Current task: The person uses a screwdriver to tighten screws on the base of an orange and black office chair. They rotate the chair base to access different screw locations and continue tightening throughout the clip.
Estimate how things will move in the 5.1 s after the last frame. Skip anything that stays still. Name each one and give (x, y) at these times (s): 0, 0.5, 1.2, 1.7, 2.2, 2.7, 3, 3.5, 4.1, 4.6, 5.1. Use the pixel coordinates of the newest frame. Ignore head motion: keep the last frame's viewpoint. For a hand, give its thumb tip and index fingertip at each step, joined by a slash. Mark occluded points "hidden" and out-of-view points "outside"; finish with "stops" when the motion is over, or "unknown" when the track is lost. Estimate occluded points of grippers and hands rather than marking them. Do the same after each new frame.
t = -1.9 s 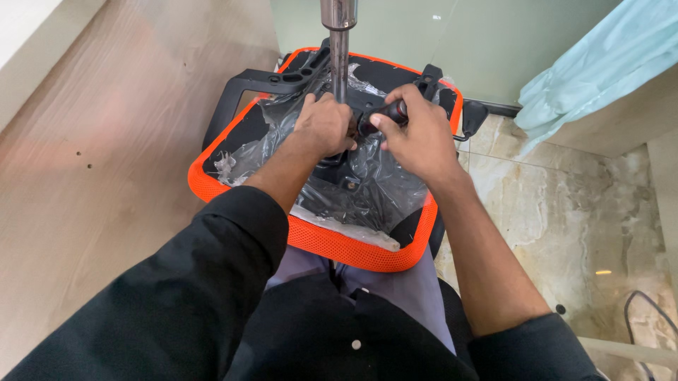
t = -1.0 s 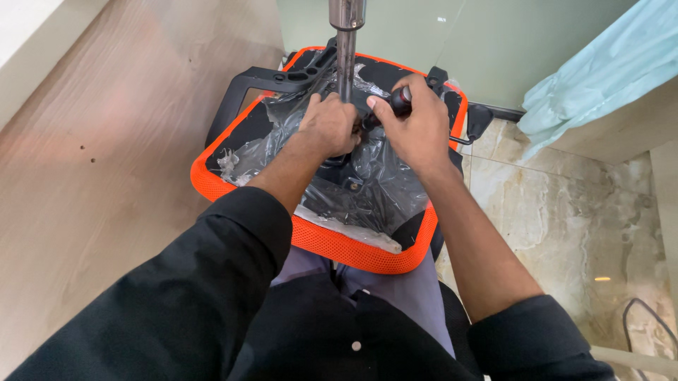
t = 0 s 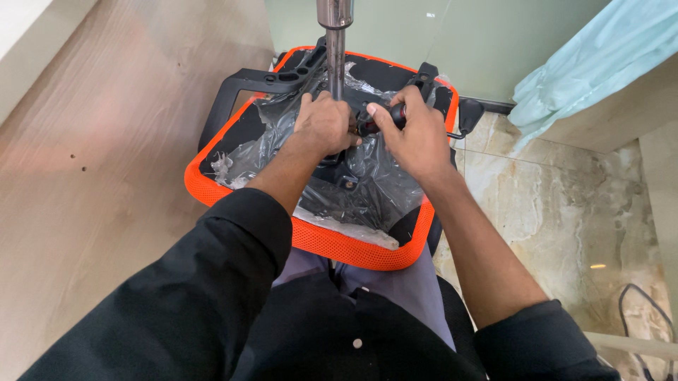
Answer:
black and red screwdriver: (378, 121) (377, 119) (378, 120) (379, 113) (379, 109) (378, 111) (367, 132) (382, 117) (378, 106) stops
left hand: (358, 147)/(350, 131) (358, 146)/(345, 126) (354, 151)/(350, 138) (352, 146)/(347, 136) (349, 145)/(342, 132) (351, 141)/(346, 135) (334, 159)/(336, 131) (360, 150)/(344, 135) (355, 149)/(344, 137) stops
right hand: (380, 116)/(397, 112) (369, 116)/(390, 110) (371, 116)/(386, 113) (370, 112)/(390, 84) (368, 107)/(384, 68) (378, 114)/(379, 78) (363, 123)/(381, 117) (389, 109)/(401, 90) (378, 99)/(399, 71) (371, 94)/(394, 85) (375, 100)/(397, 94)

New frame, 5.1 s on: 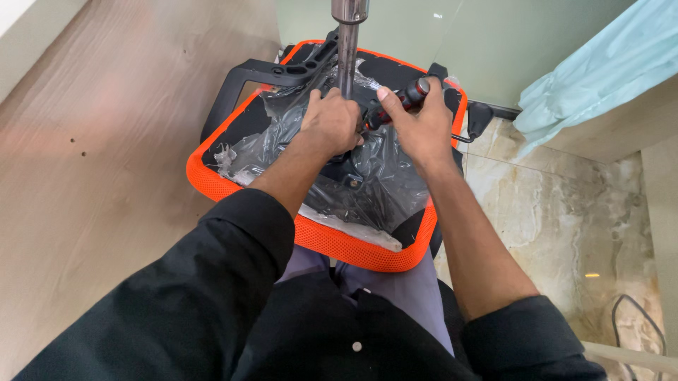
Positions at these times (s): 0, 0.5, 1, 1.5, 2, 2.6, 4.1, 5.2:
black and red screwdriver: (391, 107) (389, 112) (389, 108) (389, 115) (381, 127) (388, 117) stops
left hand: (359, 146)/(350, 135) (356, 145)/(349, 135) (356, 144)/(347, 123) (352, 150)/(347, 131) (342, 155)/(345, 135) (354, 154)/(351, 138) stops
right hand: (385, 98)/(408, 93) (387, 105)/(408, 89) (382, 91)/(400, 77) (376, 118)/(408, 105) (378, 120)/(402, 113) (389, 108)/(406, 99) (387, 104)/(401, 97) (390, 120)/(399, 80)

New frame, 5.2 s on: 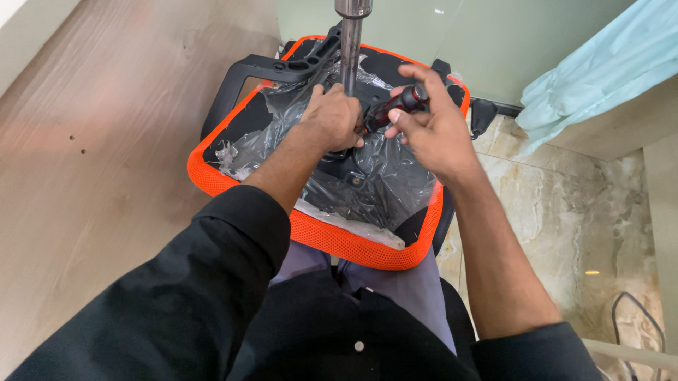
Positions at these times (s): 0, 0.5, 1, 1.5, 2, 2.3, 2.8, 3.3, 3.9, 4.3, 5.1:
black and red screwdriver: (389, 110) (385, 111) (383, 108) (387, 112) (385, 112) (387, 119) (388, 117) (383, 116) (387, 118) (389, 127) (386, 119)
right hand: (394, 117)/(403, 76) (393, 119)/(395, 85) (390, 117)/(393, 79) (398, 118)/(399, 78) (377, 112)/(398, 89) (379, 123)/(406, 103) (383, 118)/(405, 100) (375, 123)/(396, 96) (386, 114)/(403, 102) (390, 116)/(409, 117) (384, 117)/(404, 103)

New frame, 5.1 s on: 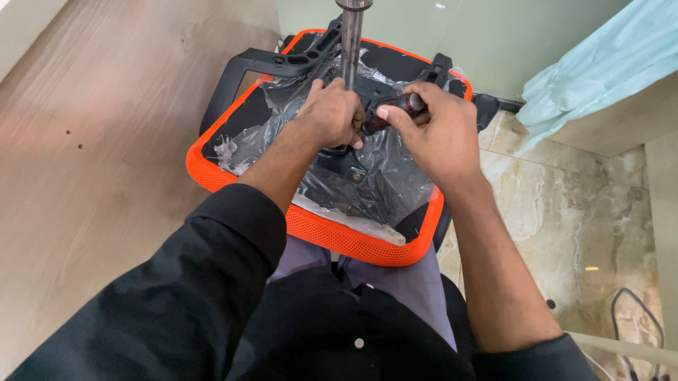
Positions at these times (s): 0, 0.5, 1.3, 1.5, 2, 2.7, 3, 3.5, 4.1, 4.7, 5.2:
black and red screwdriver: (388, 113) (390, 114) (395, 117) (395, 115) (390, 118) (385, 112) (393, 108) (390, 94) stops
left hand: (357, 151)/(354, 135) (354, 149)/(354, 134) (352, 152)/(350, 139) (348, 138)/(355, 131) (348, 147)/(351, 133) (350, 147)/(347, 120) (350, 132)/(350, 114) (352, 125)/(352, 119) (351, 125)/(346, 110) (361, 133)/(347, 117) (361, 134)/(353, 119)
right hand: (386, 111)/(406, 97) (389, 106)/(408, 92) (387, 130)/(396, 109) (387, 129)/(393, 106) (378, 132)/(381, 118) (390, 117)/(393, 98) (401, 115)/(403, 95) (396, 98)/(401, 77) (380, 95)/(385, 70) (382, 93)/(399, 65) (390, 93)/(396, 72)

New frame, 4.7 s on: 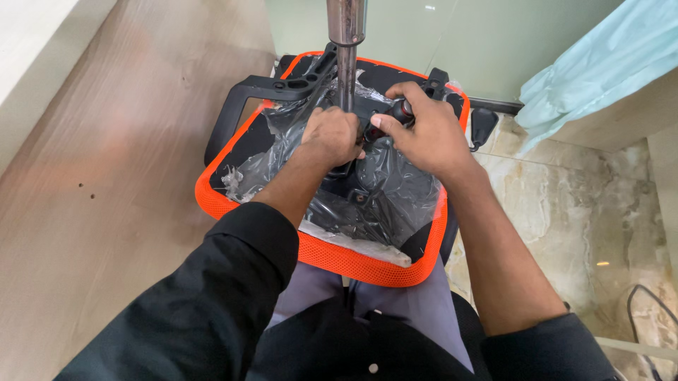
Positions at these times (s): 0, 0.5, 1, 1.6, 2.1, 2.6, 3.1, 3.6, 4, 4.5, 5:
left hand: (362, 157)/(348, 141) (362, 158)/(353, 144) (362, 158)/(354, 146) (364, 162)/(357, 149) (364, 162)/(356, 147) (363, 157)/(355, 147) (363, 160)/(352, 144) (360, 161)/(352, 147) (357, 162)/(352, 148) (353, 157)/(354, 153) (350, 169)/(349, 149)
right hand: (380, 123)/(395, 95) (387, 124)/(393, 103) (382, 130)/(390, 110) (382, 121)/(402, 110) (383, 112)/(402, 96) (389, 108)/(411, 91) (384, 126)/(408, 91) (383, 117)/(406, 103) (390, 117)/(413, 102) (396, 127)/(413, 120) (382, 127)/(400, 105)

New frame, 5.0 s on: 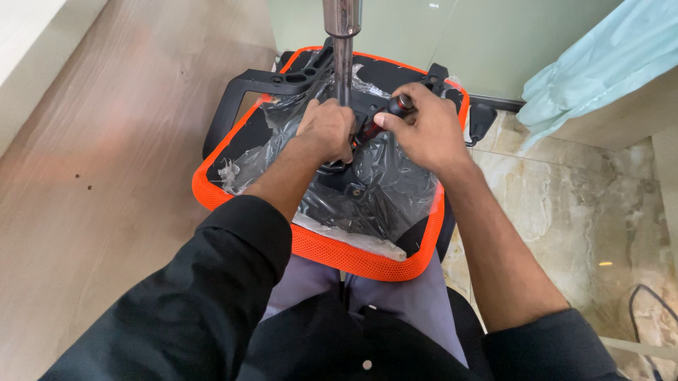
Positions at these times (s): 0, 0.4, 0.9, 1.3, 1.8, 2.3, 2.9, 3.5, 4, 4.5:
left hand: (345, 162)/(344, 142) (358, 161)/(348, 143) (356, 155)/(349, 137) (355, 155)/(348, 139) (353, 154)/(348, 136) (356, 155)/(348, 141) (355, 148)/(348, 134) (353, 154)/(347, 139) (353, 151)/(347, 136) (353, 158)/(349, 145)
right hand: (375, 119)/(394, 98) (378, 127)/(379, 97) (377, 113)/(389, 83) (373, 115)/(388, 93) (372, 117)/(389, 100) (371, 116)/(389, 94) (371, 119)/(380, 85) (372, 124)/(377, 100) (374, 118)/(381, 92) (375, 113)/(389, 97)

